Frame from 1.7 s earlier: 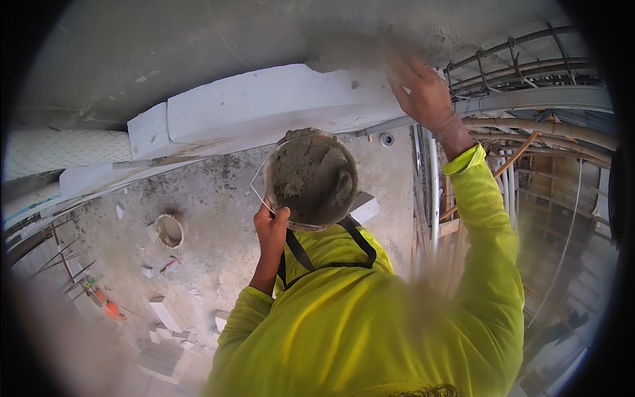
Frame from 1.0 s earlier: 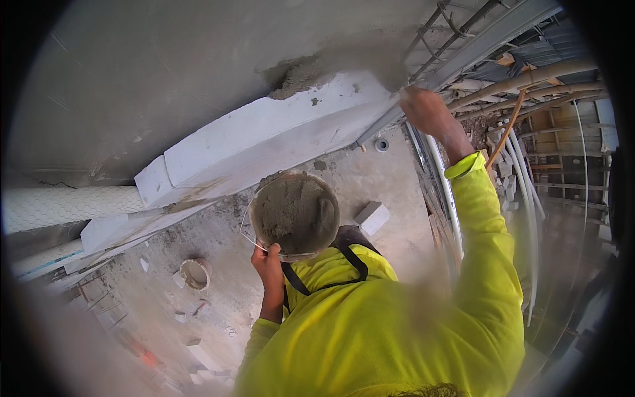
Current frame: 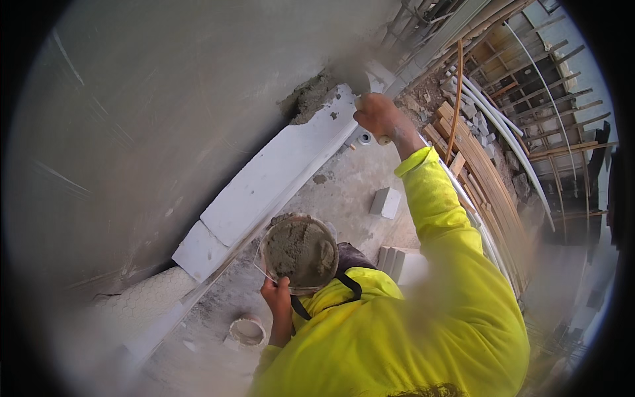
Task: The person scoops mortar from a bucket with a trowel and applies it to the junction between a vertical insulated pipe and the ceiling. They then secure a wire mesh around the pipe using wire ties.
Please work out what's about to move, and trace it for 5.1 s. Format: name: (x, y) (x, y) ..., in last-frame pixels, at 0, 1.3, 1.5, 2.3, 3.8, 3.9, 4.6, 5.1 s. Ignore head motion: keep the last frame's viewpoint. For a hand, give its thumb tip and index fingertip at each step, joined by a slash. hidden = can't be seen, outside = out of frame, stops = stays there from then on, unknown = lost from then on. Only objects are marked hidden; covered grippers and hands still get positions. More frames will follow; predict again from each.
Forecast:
steel trowel with wooden handle: (357, 94) (350, 109) (339, 119) (372, 94) (381, 79) (375, 87) (369, 93) (318, 138)
left hand: (285, 280)/(279, 265) (299, 276)/(289, 263) (300, 277)/(289, 265) (301, 280)/(288, 268) (297, 285)/(286, 273) stops
right hand: (363, 115)/(366, 115) (369, 140)/(362, 124) (374, 129)/(359, 116) (390, 108)/(380, 99) (384, 77)/(387, 84) (375, 84)/(380, 92) (383, 103)/(384, 101) (345, 148)/(338, 135)

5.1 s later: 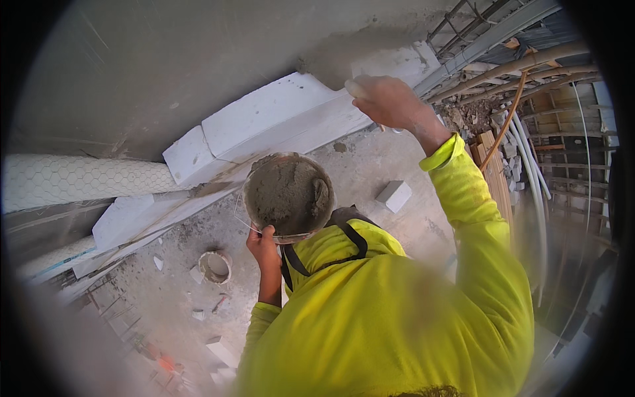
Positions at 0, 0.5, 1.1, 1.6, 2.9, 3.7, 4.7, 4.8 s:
steel trowel with wooden handle: (344, 82) (320, 197) (318, 182) (307, 224) (312, 198) (311, 203) (305, 176) (315, 188)
right hand: (367, 100)/(364, 88) (344, 195)/(330, 191) (336, 187)/(328, 181) (327, 232)/(316, 224) (332, 192)/(315, 187) (329, 211)/(320, 204) (323, 174)/(311, 168) (331, 183)/(323, 179)

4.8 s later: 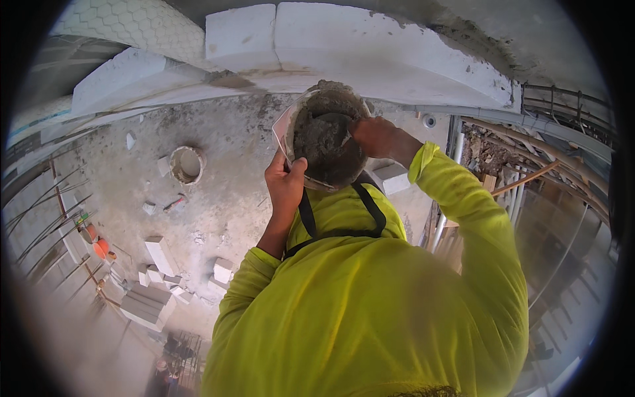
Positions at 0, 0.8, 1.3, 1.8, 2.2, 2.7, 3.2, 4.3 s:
orange mortar bucket with wire handle: (328, 136) (309, 132) (306, 129) (325, 131) (334, 141) (328, 140) (298, 122) (220, 136)
steel trowel with wooden handle: (346, 136) (392, 111) (405, 78) (344, 131) (355, 139) (330, 168) (434, 30) (473, 78)
left hand: (300, 159)/(292, 136) (277, 158)/(271, 138) (274, 156)/(269, 137) (301, 151)/(294, 128) (311, 162)/(307, 137) (295, 167)/(289, 139) (263, 151)/(259, 131) (190, 165)/(187, 154)
right hand: (367, 141)/(359, 133) (417, 145)/(406, 122) (429, 113)/(421, 88) (370, 152)/(357, 135) (370, 153)/(364, 146) (349, 190)/(334, 177) (451, 59)/(449, 29) (484, 84)/(470, 91)

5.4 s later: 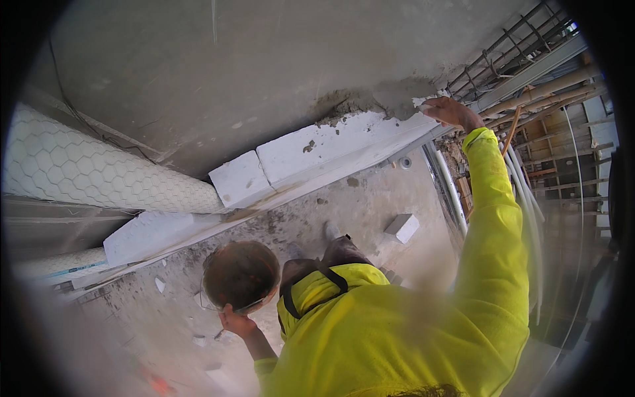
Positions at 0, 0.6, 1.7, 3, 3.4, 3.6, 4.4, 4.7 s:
orange mortar bucket with wire handle: (241, 276) (263, 270) (251, 269) (248, 274) (245, 277) (248, 278) (260, 286) (262, 282)
steel trowel with wooden handle: (415, 103) (425, 94) (386, 130) (379, 136) (365, 139) (288, 227) (252, 242) (247, 257)
left hand: (228, 305)/(220, 296) (250, 303)/(240, 294) (232, 294)/(227, 286) (229, 303)/(222, 293) (223, 306)/(212, 295) (225, 302)/(213, 290) (233, 309)/(217, 292) (231, 309)/(214, 291)
right hand: (425, 111)/(425, 102) (436, 110)/(430, 97) (390, 130)/(393, 133) (384, 144)/(386, 140) (378, 168)/(374, 152) (329, 236)/(309, 228) (293, 261)/(268, 250) (290, 266)/(269, 257)

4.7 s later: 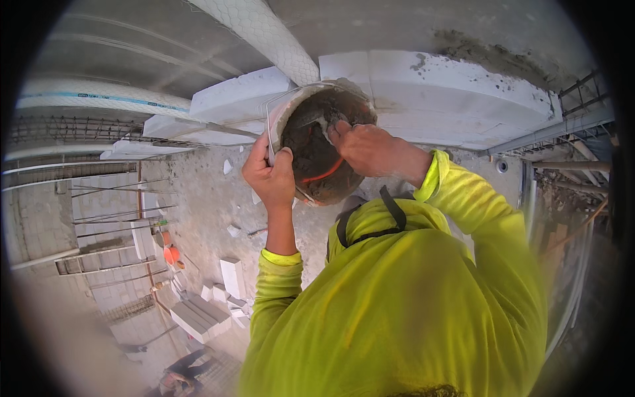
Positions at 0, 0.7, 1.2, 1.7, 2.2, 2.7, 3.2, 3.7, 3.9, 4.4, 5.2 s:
orange mortar bucket with wire handle: (322, 142) (330, 144) (334, 136) (353, 116) (357, 123) (348, 121) (346, 110) (346, 128) (343, 127) (327, 127) (325, 121)
steel trowel with wooden handle: (321, 123) (345, 131) (349, 139) (396, 144) (364, 163) (461, 52) (364, 89) (373, 131) (362, 158) (387, 109) (339, 144)
left hand: (280, 152)/(274, 127) (289, 146)/(284, 127) (300, 141)/(292, 121) (350, 123)/(347, 98) (310, 126)/(303, 107) (306, 135)/(300, 122) (310, 118)/(301, 105) (324, 129)/(316, 105) (314, 127)/(309, 100) (280, 144)/(275, 131) (286, 138)/(275, 122)
right hand: (355, 151)/(341, 135) (376, 155)/(359, 135) (384, 159)/(370, 139) (404, 157)/(399, 146) (386, 172)/(367, 172) (475, 72)/(468, 50) (405, 112)/(379, 91) (393, 143)/(386, 135) (381, 166)/(371, 168) (424, 128)/(395, 114) (376, 151)/(349, 139)

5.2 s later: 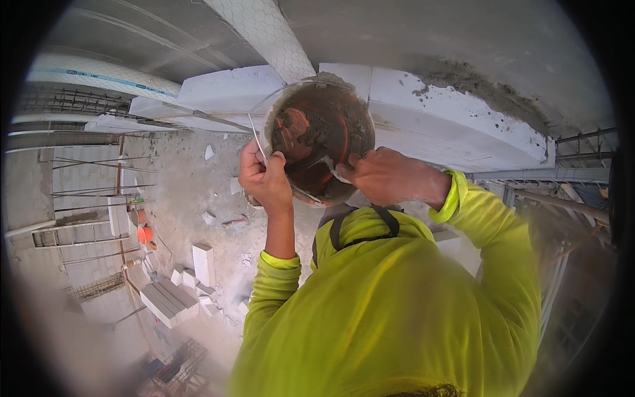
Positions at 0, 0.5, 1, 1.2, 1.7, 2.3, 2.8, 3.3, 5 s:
orange mortar bucket with wire handle: (319, 140) (307, 136) (308, 141) (314, 153) (343, 154) (282, 179) (282, 242) (290, 249) hidden
steel trowel with wooden handle: (328, 163) (341, 125) (334, 146) (346, 130) (362, 193) (464, 83) (461, 99) (449, 89) (375, 67)
left hand: (275, 151)/(266, 133) (277, 155)/(267, 137) (289, 151)/(280, 134) (301, 161)/(295, 143) (339, 171)/(337, 151) (256, 197)/(248, 195) (260, 255)/(262, 256) (269, 264)/(277, 262) (173, 103)/(149, 96)
right hand: (364, 176)/(339, 159) (364, 159)/(355, 139) (358, 181)/(345, 162) (363, 168)/(353, 146) (374, 207)/(356, 204) (466, 124)/(468, 97) (473, 125)/(469, 103) (457, 109)/(455, 88) unknown

